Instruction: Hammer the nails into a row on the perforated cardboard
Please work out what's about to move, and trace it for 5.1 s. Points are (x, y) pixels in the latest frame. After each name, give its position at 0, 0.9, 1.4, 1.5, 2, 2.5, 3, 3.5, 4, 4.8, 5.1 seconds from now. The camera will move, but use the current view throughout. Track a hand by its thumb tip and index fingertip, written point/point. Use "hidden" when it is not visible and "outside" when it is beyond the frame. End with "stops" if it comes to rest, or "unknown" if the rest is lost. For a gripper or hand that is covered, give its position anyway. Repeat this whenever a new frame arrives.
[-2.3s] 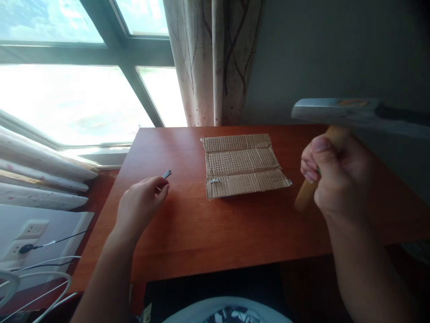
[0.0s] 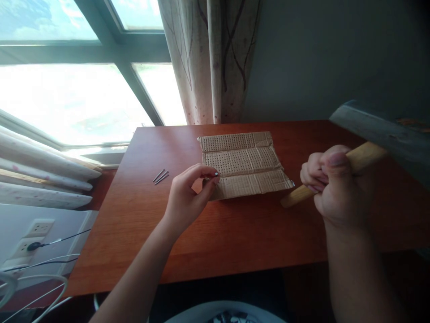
hammer with wooden handle: (363, 158) (364, 157) (364, 157) (363, 158) (279, 167) (243, 158) (240, 165) (243, 165) (243, 164) (236, 163) (240, 160)
right hand: (328, 152)/(331, 180) (329, 152)/(334, 179) (328, 152)/(332, 179) (328, 153)/(332, 180) (265, 174)/(282, 186) (240, 169)/(255, 179) (240, 174)/(258, 184) (242, 174)/(259, 184) (242, 173)/(260, 184) (238, 172)/(256, 182) (239, 170)/(256, 180)

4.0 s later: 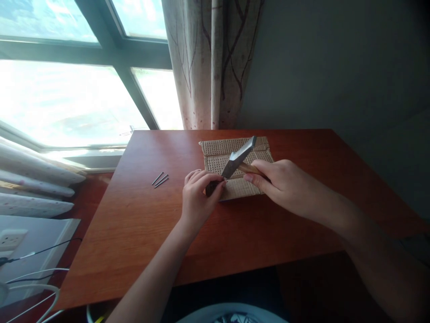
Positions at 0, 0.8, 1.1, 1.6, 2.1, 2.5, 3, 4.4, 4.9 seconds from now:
hammer with wooden handle: (245, 167) (240, 166) (243, 163) (240, 168) (241, 167) (242, 168) (238, 171) (238, 176) (315, 148)
left hand: (222, 182)/(222, 184) (222, 182)/(221, 187) (222, 182)/(221, 187) (223, 186)/(222, 182) (223, 187)/(220, 181) (223, 186)/(223, 185) (224, 186)/(222, 185) (224, 186)/(222, 184) (223, 187)/(219, 176)
right hand: (245, 175)/(261, 185) (241, 174)/(257, 183) (243, 173)/(258, 181) (243, 176)/(256, 186) (241, 176)/(257, 186) (242, 176)/(258, 185) (240, 178)/(252, 187) (240, 182)/(250, 190) (298, 147)/(299, 164)

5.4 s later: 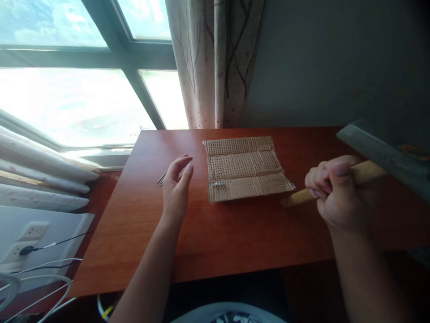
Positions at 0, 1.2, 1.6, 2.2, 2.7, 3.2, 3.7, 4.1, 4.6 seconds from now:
hammer with wooden handle: (364, 172) (384, 188) (377, 189) (379, 190) stops
steel nail: (161, 178) hidden hidden hidden (170, 175) (221, 172) (228, 176) stops
left hand: (192, 166)/(192, 159) (168, 178)/(166, 179) (162, 176)/(160, 177) (172, 177)/(169, 182) (172, 175)/(170, 177) (221, 177)/(217, 175) (224, 180)/(224, 179) stops
right hand: (336, 164)/(330, 182) (348, 172)/(351, 201) (341, 173)/(344, 201) (339, 175)/(345, 203) (339, 175)/(346, 203) (348, 174)/(348, 201) (345, 175)/(350, 203) stops

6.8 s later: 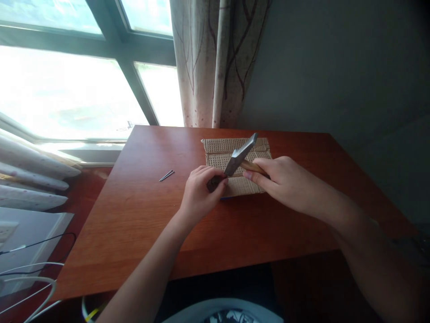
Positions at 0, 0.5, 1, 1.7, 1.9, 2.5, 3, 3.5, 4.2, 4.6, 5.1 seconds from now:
hammer with wooden handle: (247, 165) (248, 165) (248, 165) (248, 164) (248, 163) (248, 163) (245, 167) (245, 167) (245, 170) (242, 174) (242, 174)
left hand: (225, 180)/(226, 181) (228, 179)/(227, 181) (227, 179)/(226, 181) (226, 179)/(227, 183) (226, 179)/(226, 183) (225, 179)/(225, 184) (225, 182)/(227, 180) (223, 182)/(225, 182) (222, 183)/(223, 172) (223, 185)/(222, 164) (223, 186)/(222, 162)

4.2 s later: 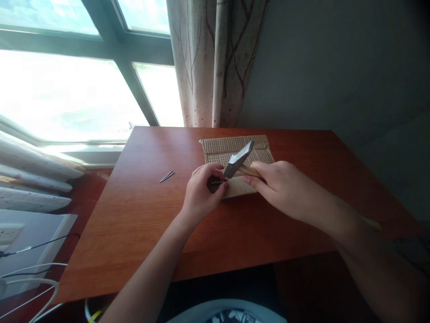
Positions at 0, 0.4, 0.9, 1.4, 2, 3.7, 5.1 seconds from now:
hammer with wooden handle: (246, 170) (242, 174) (243, 175) (259, 161) (259, 169) (330, 148) (366, 168)
left hand: (223, 183)/(223, 172) (223, 185)/(222, 164) (224, 186)/(222, 162) (224, 185)/(226, 166) (225, 186)/(227, 179) (188, 171)/(187, 164) (171, 176)/(170, 177)
right hand: (245, 177)/(257, 187) (244, 180)/(255, 189) (243, 181)/(253, 189) (250, 170)/(267, 181) (254, 174)/(266, 183) (303, 147)/(310, 163) (341, 151)/(340, 175)

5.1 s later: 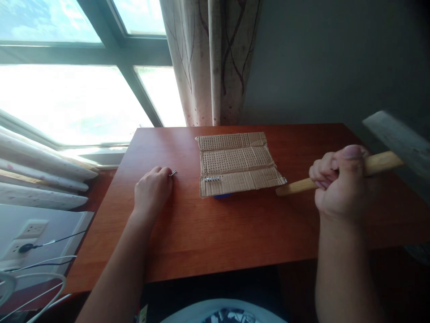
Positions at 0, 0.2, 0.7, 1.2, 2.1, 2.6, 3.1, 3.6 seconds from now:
hammer with wooden handle: (373, 164) (375, 164) (375, 165) (377, 168) (378, 168) (378, 168) (279, 170) (242, 161)
steel nail: hidden (170, 170) (197, 164) (221, 171) stops
left hand: (170, 175)/(170, 176) (168, 175)/(170, 173) (202, 172)/(198, 169) (220, 174)/(219, 174) stops
right hand: (342, 146)/(343, 173) (344, 146)/(345, 174) (340, 148)/(345, 175) (342, 149)/(345, 174) (346, 148)/(346, 174) (341, 148)/(346, 176) (266, 176)/(279, 177) (236, 169)/(253, 180)

